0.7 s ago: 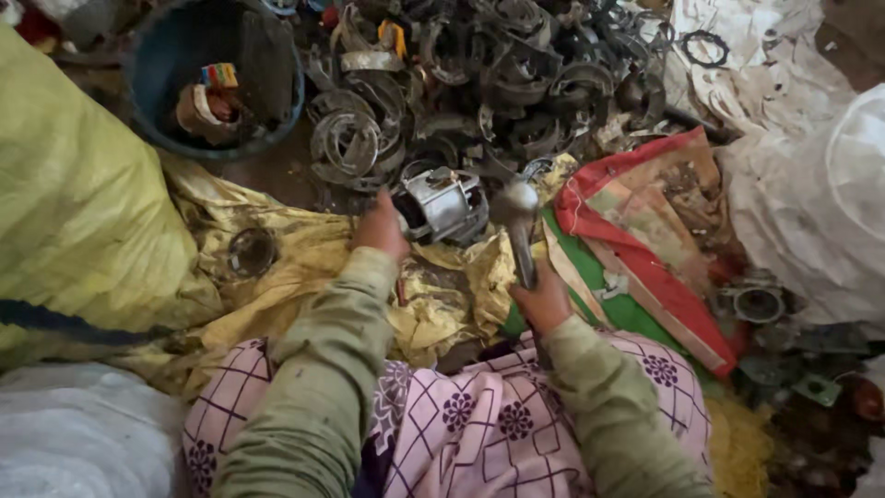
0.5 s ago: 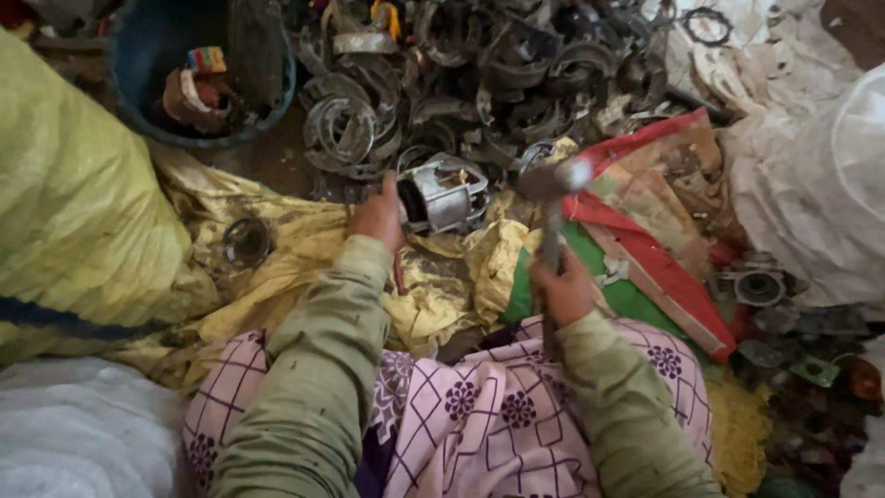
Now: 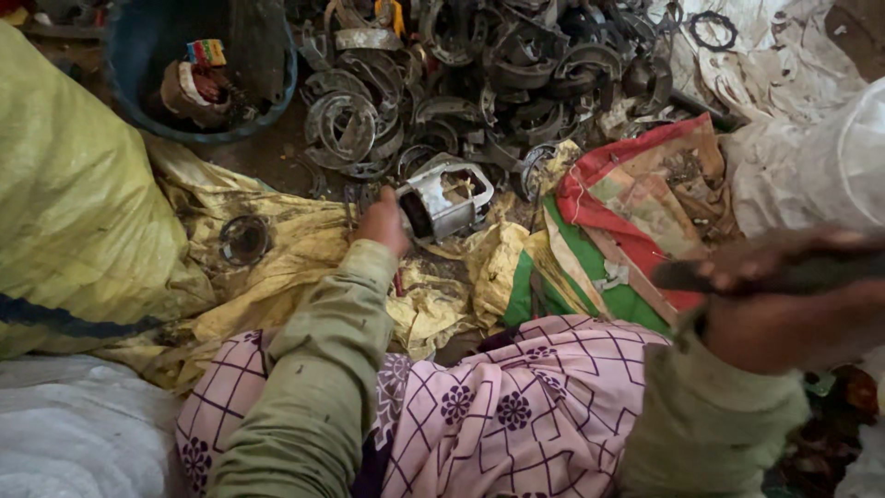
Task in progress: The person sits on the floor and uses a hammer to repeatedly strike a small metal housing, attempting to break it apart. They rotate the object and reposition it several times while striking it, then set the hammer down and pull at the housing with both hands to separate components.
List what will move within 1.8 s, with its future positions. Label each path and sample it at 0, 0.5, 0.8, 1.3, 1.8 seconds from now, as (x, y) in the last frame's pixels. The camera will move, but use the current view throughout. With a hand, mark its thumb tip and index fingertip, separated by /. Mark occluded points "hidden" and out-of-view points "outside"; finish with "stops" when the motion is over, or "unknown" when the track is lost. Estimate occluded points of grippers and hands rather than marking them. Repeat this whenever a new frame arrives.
hammer: (830, 271) (542, 230) (832, 244) (519, 233) (843, 264)
left hand: (392, 224)/(386, 202) (395, 219)/(387, 204) (388, 227)/(384, 209) (382, 223)/(378, 207) (390, 242)/(379, 211)
right hand: (835, 301)/(783, 261) (535, 249)/(535, 269) (707, 279)/(713, 263) (510, 261)/(512, 280) (782, 265)/(744, 252)

